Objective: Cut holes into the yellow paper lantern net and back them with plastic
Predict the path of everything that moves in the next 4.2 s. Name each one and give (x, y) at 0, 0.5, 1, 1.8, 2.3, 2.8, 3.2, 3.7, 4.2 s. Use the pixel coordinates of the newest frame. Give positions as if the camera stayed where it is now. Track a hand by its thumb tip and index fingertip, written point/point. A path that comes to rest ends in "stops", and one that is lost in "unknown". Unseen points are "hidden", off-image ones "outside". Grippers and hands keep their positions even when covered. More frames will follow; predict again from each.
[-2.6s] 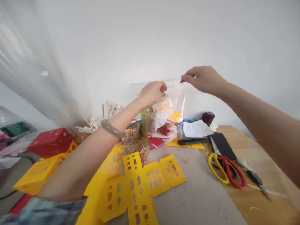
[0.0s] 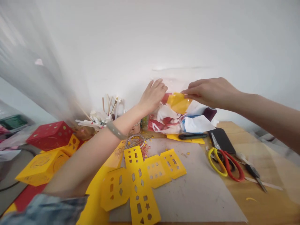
clear plastic bag of paper scraps: (173, 105) (170, 107) (167, 101) (171, 107) (170, 113) (170, 110) stops
yellow paper scrap: (179, 103) (171, 103) (169, 101) (171, 105) (169, 110) (167, 114) (168, 112) stops
yellow paper lantern net: (137, 178) (137, 178) (137, 178) (137, 178) (137, 178) (137, 178) (137, 178) (138, 177) (149, 179)
left hand: (157, 95)/(165, 91) (161, 136)/(160, 131) (156, 139)/(162, 135) (161, 108)/(163, 104) (160, 109)/(161, 111) (159, 107)/(162, 108) (152, 106)/(159, 92) (137, 168)/(141, 164) (145, 186)/(150, 164)
right hand: (187, 97)/(185, 98) (180, 97)/(175, 99) (204, 123)/(202, 108) (173, 99)/(171, 99) unknown

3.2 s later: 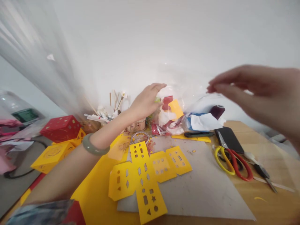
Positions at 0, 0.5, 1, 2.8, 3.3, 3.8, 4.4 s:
yellow paper lantern net: (143, 173) (144, 172) (154, 174) (147, 168) stops
red and yellow scissors: (229, 156) (229, 156) (229, 156) hidden hidden hidden (187, 182)
clear plastic piece: (119, 151) (119, 151) (119, 151) (130, 151) (136, 146) (143, 151) (147, 151)
left hand: (159, 102)/(167, 88) (143, 163)/(147, 160) (151, 181)/(156, 161) (136, 158)/(134, 158) (138, 160)/(141, 156) (145, 162)/(147, 159) (149, 169)/(152, 166)
right hand: (218, 86)/(210, 89) (164, 165)/(158, 157) (172, 191)/(162, 163) unknown

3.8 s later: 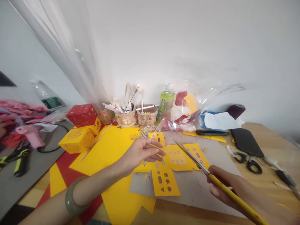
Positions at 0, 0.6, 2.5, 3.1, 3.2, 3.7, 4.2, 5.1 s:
red and yellow scissors: hidden (201, 176) hidden (217, 155) stops
clear plastic piece: (157, 141) (160, 142) (176, 154) (175, 155) (175, 153) (168, 147) (157, 152) (158, 156)
left hand: (159, 151)/(160, 148) (163, 157)/(166, 156) (133, 130)/(133, 130) (143, 141)/(145, 139) (149, 154)/(151, 147) (158, 169)/(158, 149) (152, 166)/(156, 153) (152, 158)/(156, 156)

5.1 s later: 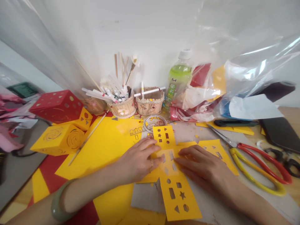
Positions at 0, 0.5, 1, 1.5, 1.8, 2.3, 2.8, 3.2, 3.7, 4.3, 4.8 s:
clear plastic piece: (168, 162) (168, 162) (168, 162) (169, 163) (178, 156) (190, 144) (186, 151) (185, 151) (184, 150) stops
left hand: (159, 161)/(164, 159) (160, 161)/(165, 158) (162, 162)/(163, 161) (165, 169)/(159, 150) (173, 156)/(172, 153) (200, 144)/(198, 155) (201, 150)/(198, 163) (205, 153)/(200, 164) (205, 154)/(201, 166) (204, 154)/(203, 159) (202, 153)/(201, 162)
right hand: (185, 166)/(175, 164) (184, 167)/(175, 164) (182, 167)/(176, 165) (180, 167)/(176, 164) (183, 155)/(180, 149) (190, 140)/(186, 148) (187, 144)/(184, 153) (185, 145)/(182, 154) (184, 145)/(181, 153) stops

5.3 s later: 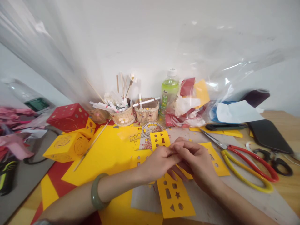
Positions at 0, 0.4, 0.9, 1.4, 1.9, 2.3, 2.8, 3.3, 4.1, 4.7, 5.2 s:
clear plastic piece: (171, 149) (172, 144) (176, 145) (180, 148) (180, 156) (181, 158) (180, 158) (180, 159) (175, 145) stops
left hand: (188, 152)/(191, 158) (187, 153)/(185, 154) (184, 151)/(184, 143) (181, 152)/(183, 153) (183, 152)/(183, 159) (185, 154)/(186, 158) (185, 152)/(186, 157) (185, 152)/(185, 159) (169, 142)/(175, 134) (168, 144)/(176, 137) (179, 144)/(183, 143)
right hand: (173, 145)/(170, 152) (177, 143)/(174, 143) (182, 140)/(180, 140) (179, 141)/(177, 141) (177, 143)/(175, 148) (176, 143)/(176, 151) (177, 143)/(175, 151) (176, 143)/(174, 148) (177, 144)/(174, 142) (177, 143)/(177, 149) (177, 146)/(180, 152)

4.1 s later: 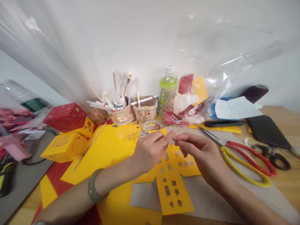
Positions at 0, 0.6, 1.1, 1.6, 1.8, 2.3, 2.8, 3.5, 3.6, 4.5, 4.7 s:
clear plastic piece: (173, 142) (174, 142) (173, 143) (169, 143) (166, 144) (156, 131) (159, 134) (160, 135) stops
thin peeled protective film: hidden hidden hidden (175, 133) (177, 134) (231, 60) (219, 67) (222, 55) hidden hidden hidden
left hand: (168, 140)/(173, 132) (166, 142)/(174, 134) (177, 141)/(181, 140) (172, 134)/(177, 135) (169, 131)/(170, 132) (155, 123)/(156, 124) (159, 126)/(159, 129) stops
right hand: (175, 141)/(172, 140) (175, 140)/(176, 146) (176, 143)/(178, 149) (180, 144)/(181, 150) (180, 143)/(183, 149) (244, 47)/(240, 49) (238, 50)/(221, 58) (235, 42)/(226, 44) (233, 30)/(226, 40) outside (295, 27)/(285, 7)

